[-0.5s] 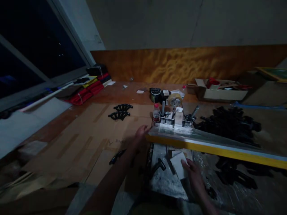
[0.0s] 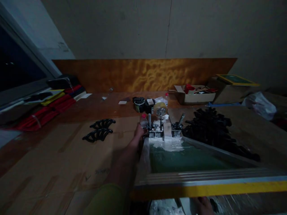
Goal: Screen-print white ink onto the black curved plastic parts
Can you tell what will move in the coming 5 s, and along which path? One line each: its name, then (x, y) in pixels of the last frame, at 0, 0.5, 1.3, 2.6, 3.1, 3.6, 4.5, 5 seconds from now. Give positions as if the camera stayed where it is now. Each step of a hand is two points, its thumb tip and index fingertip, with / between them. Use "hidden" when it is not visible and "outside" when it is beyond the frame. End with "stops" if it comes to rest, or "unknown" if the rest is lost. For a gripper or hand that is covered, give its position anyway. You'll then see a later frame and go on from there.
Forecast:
white wiping cloth: (180, 183) (184, 181) (180, 189) (186, 203) (185, 199) (179, 183) (163, 207) (181, 194)
small clear bottle with red cap: (132, 135) (118, 148) (167, 197) hidden hidden (146, 129) stops
right hand: (190, 190)/(191, 197) (188, 178)/(183, 173) (188, 185)/(181, 183) (189, 195)/(184, 195) (189, 194)/(183, 194) (182, 184)/(177, 179) outside/(161, 209) (184, 190)/(180, 187)

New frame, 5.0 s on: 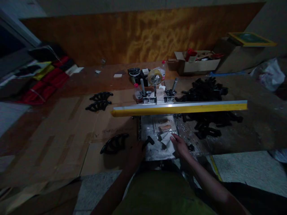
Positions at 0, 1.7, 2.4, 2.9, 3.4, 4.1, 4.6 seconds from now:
yellow-edged screen printing frame: (173, 107) (173, 107) (173, 107) (171, 109) (161, 137) stops
small ink squeegee: hidden hidden hidden hidden (169, 107) (159, 123) (160, 127)
black curved plastic part: (148, 142) hidden (161, 125) (159, 124) hidden hidden hidden
left hand: (145, 147)/(145, 145) (185, 128)/(182, 129) (143, 123)/(140, 124) (125, 103)/(135, 109) (141, 132)/(140, 127) stops
right hand: (169, 137)/(167, 137) (185, 104)/(182, 103) (163, 127)/(159, 125) (157, 131)/(154, 123) (171, 108)/(169, 99) (164, 125)/(160, 125) (164, 129)/(160, 129)

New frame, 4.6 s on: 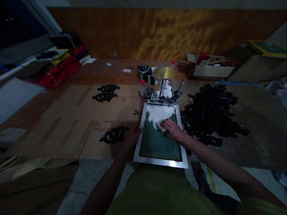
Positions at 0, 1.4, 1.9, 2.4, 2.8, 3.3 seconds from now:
yellow-edged screen printing frame: (161, 134) (170, 102) stops
row of black curved plastic parts: (114, 134) (114, 134) (114, 134) (114, 134) (111, 135) (106, 128)
black curved plastic part: hidden hidden (101, 142) (100, 142) (99, 142) (93, 132)
black curved plastic part: hidden (185, 122) (189, 118) (162, 122) stops
right hand: (165, 128)/(160, 127) (189, 123)/(187, 121) (185, 120)/(187, 116) (166, 126)/(162, 124) (133, 135)/(130, 136) unknown

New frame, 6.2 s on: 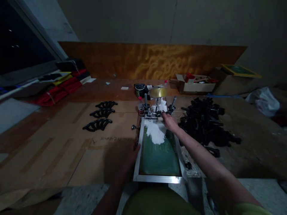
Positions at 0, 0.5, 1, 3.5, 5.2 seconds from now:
yellow-edged screen printing frame: (158, 149) (158, 149) (159, 149) (165, 144) (168, 121)
small ink squeegee: (161, 117) (160, 127) (158, 131) hidden hidden
left hand: (140, 144)/(140, 139) (139, 144)/(139, 141) (140, 143)/(140, 141) (135, 132)/(140, 133) (134, 118)/(139, 119)
right hand: (163, 121)/(161, 118) (163, 128)/(162, 127) (163, 137)/(160, 136) unknown

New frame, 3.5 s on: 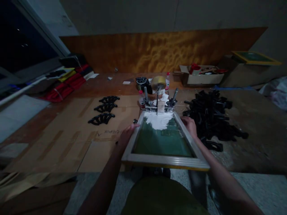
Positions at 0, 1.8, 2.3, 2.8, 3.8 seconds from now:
yellow-edged screen printing frame: (162, 137) (165, 113) (164, 111) (164, 111) (157, 140)
black curved plastic part: hidden (162, 129) (137, 140) (114, 150) (115, 148)
left hand: (134, 125)/(139, 126) (132, 111)/(138, 112) unknown

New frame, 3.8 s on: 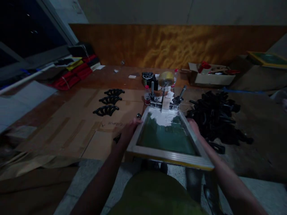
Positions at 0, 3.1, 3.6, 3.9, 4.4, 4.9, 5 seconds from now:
yellow-edged screen printing frame: (167, 134) (173, 107) (161, 137) (162, 137) (162, 137) (174, 110) (173, 110)
small ink squeegee: hidden hidden (165, 108) (163, 129) (161, 122) hidden hidden
left hand: (136, 119)/(142, 123) (138, 102)/(143, 109) (143, 133)/(143, 127) (143, 133)/(143, 128) (143, 132)/(142, 127) (137, 103)/(143, 104) (138, 104)/(144, 105)

